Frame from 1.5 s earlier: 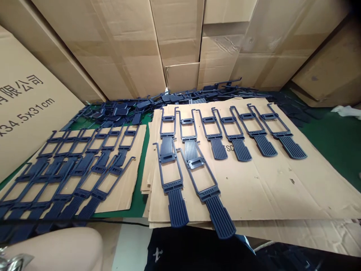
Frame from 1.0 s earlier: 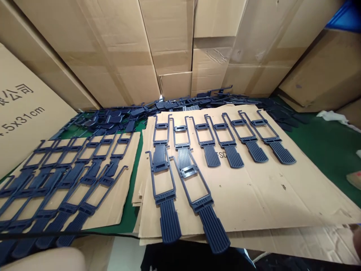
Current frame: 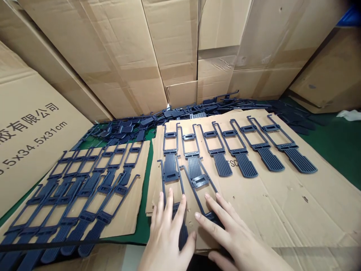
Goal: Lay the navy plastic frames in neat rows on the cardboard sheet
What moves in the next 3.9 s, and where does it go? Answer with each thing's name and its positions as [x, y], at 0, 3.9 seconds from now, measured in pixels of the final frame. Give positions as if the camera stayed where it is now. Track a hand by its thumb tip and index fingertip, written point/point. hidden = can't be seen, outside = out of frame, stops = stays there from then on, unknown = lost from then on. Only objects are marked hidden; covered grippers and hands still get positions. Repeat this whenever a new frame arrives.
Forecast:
navy plastic frame: [206, 197] [214, 198]
left hand: [184, 226]/[186, 197] outside/[270, 265]
right hand: [219, 244]/[195, 216] [318, 239]/[269, 206]

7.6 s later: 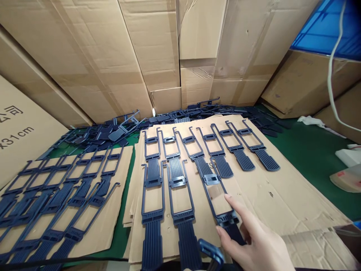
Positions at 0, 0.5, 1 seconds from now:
navy plastic frame: [219, 202] [212, 204] [205, 195]
right hand: [226, 224]/[227, 197] [223, 228]/[216, 201] [226, 222]/[211, 204]

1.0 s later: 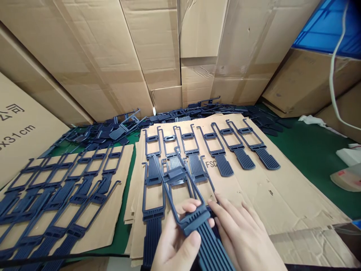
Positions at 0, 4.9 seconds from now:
navy plastic frame: [205, 192] [203, 199]
navy plastic frame: [188, 202] [231, 195]

